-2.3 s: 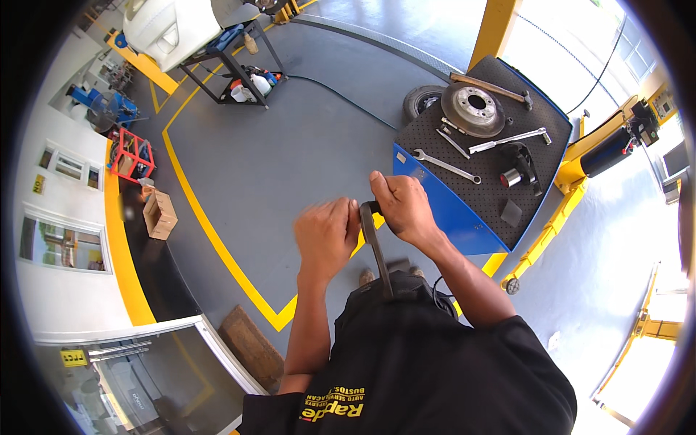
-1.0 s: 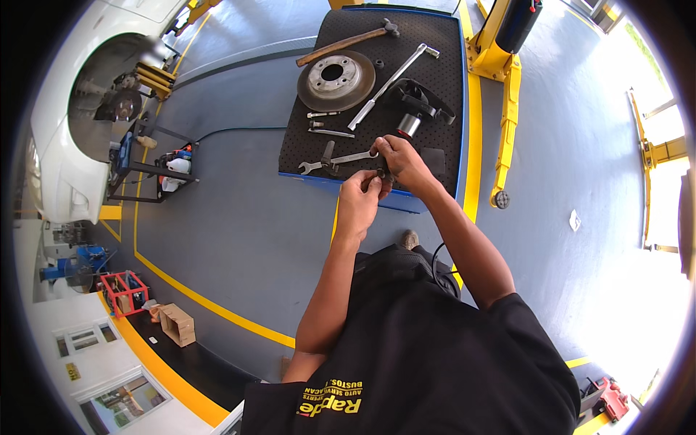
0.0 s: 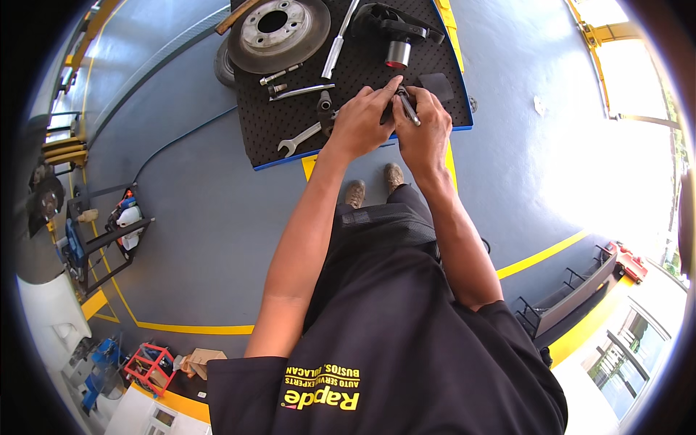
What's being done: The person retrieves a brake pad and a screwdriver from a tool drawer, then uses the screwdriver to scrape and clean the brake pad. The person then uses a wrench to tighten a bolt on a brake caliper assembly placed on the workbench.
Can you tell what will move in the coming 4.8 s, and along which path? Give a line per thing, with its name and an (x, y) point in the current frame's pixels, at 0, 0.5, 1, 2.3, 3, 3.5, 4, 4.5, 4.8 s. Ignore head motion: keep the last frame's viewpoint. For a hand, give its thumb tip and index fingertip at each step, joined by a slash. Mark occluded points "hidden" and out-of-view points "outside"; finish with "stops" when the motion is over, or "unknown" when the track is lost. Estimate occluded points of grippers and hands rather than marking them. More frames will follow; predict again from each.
dark metal brake caliper bracket: (335, 115) (331, 122) (331, 124) (395, 107) stops
slim silver metal rod tool: (409, 109) (414, 118) (420, 128) (419, 139) (412, 128) (417, 139) (417, 143) (413, 133) (414, 125)
right hand: (400, 100)/(408, 93) (398, 104)/(405, 102) (403, 108)/(411, 106) (401, 110)/(411, 115) (398, 110)/(407, 111) (399, 110)/(408, 111) (399, 111)/(408, 113) (395, 107)/(406, 108) (397, 113)/(418, 108)

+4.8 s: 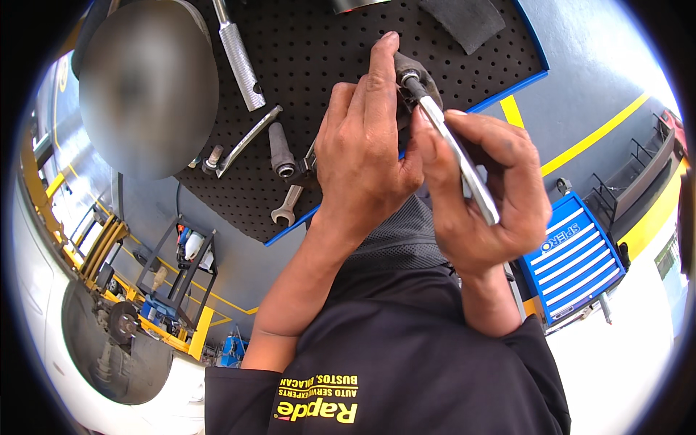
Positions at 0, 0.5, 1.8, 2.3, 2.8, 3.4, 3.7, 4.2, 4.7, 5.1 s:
dark metal brake caliper bracket: (403, 83) (402, 83) (419, 84) (420, 79) (305, 155) (420, 85) (420, 85) (425, 77) (430, 79) (428, 68)
slim silver metal rod tool: (461, 159) (456, 145) (450, 117) (445, 109) hidden hidden hidden hidden hidden hidden
small dark roll of sandpaper: (415, 88) (413, 84) (422, 86) (421, 82) (423, 85) (426, 89) (425, 88) (430, 86) stops
left hand: (415, 115)/(386, 36) (417, 115)/(388, 35) (425, 111)/(398, 39) (420, 112)/(398, 39) (426, 124)/(408, 51) (425, 106)/(401, 39) stops
right hand: (416, 135)/(457, 104) (408, 117)/(440, 93) (439, 114)/(445, 95) (423, 104)/(436, 85) (424, 123)/(433, 115) (430, 112)/(453, 125) (428, 104)/(455, 129) (427, 98)/(453, 124) (428, 96)/(454, 118) (433, 96)/(454, 109)

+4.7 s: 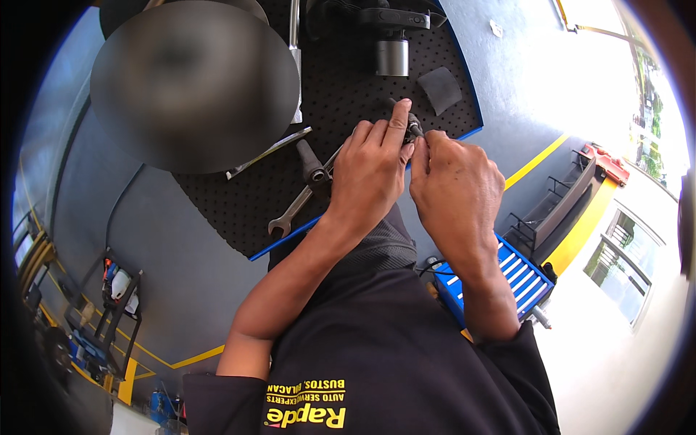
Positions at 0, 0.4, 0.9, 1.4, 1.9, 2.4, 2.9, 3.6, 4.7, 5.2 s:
right hand: (416, 139)/(426, 155) (418, 139)/(427, 149) (422, 139)/(430, 160) (425, 149)/(431, 158) (418, 139)/(428, 151) (418, 139)/(430, 155) (429, 148)/(437, 162) (423, 144)/(434, 161) (427, 152)/(435, 161) (417, 141)/(425, 148)

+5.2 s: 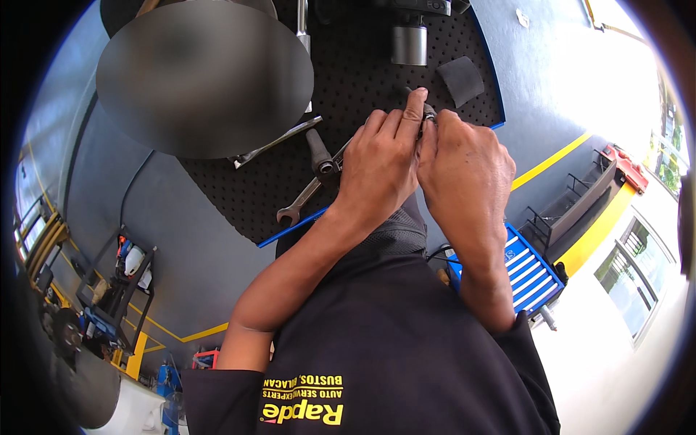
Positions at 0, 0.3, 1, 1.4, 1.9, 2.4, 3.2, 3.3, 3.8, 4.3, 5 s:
dark metal brake caliper bracket: (426, 115) (427, 116) (426, 119) (377, 159) (367, 156) (367, 252) outside outside outside outside (311, 235)
slim silver metal rod tool: (450, 148) (450, 147) (449, 146) (449, 147) (450, 148) (467, 209) (484, 369) (418, 419) outside outside (330, 334)
left hand: (420, 142)/(420, 90) (420, 141)/(419, 89) (420, 141)/(420, 88) (320, 126)/(301, 143) (316, 160)/(311, 180) outside/(309, 411) outside outside outside outside (261, 271)/(280, 235)
right hand: (435, 135)/(442, 142) (437, 137)/(446, 145) (436, 139)/(447, 152) (434, 129)/(443, 144) (433, 128)/(434, 135) (463, 155)/(412, 160) (528, 403)/(466, 395) outside outside outside (386, 214)/(375, 218)

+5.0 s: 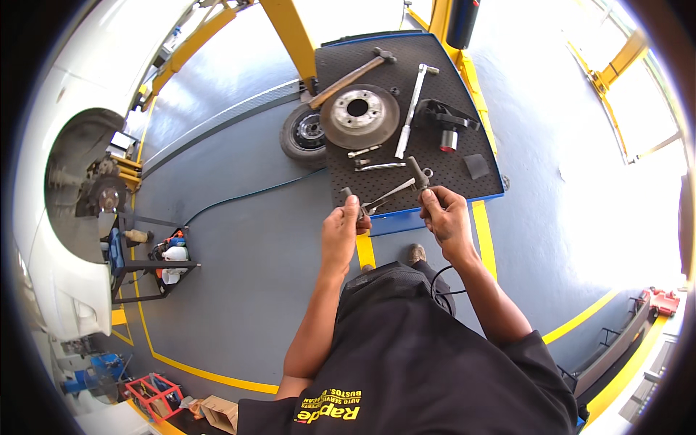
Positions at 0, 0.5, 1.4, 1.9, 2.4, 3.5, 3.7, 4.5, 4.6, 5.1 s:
dark metal brake caliper bracket: (383, 198) (429, 195) (405, 200) (402, 198) stops
slim silver metal rod tool: (363, 258) (457, 209) (462, 196) hidden hidden (459, 180) (486, 157) (458, 162) stops
left hand: (350, 198)/(360, 211) (416, 178)/(403, 164) (452, 198)/(458, 174) (449, 189)/(455, 171) (448, 192)/(455, 169) (460, 185)/(463, 170) (463, 180)/(465, 170) (449, 189)/(453, 162) stops
right hand: (423, 191)/(417, 202) (452, 184)/(446, 194) (459, 194)/(456, 193) (453, 184)/(458, 192) (455, 186)/(461, 195) (467, 192)/(470, 189) (490, 169)/(494, 169) (454, 178)/(457, 174) stops

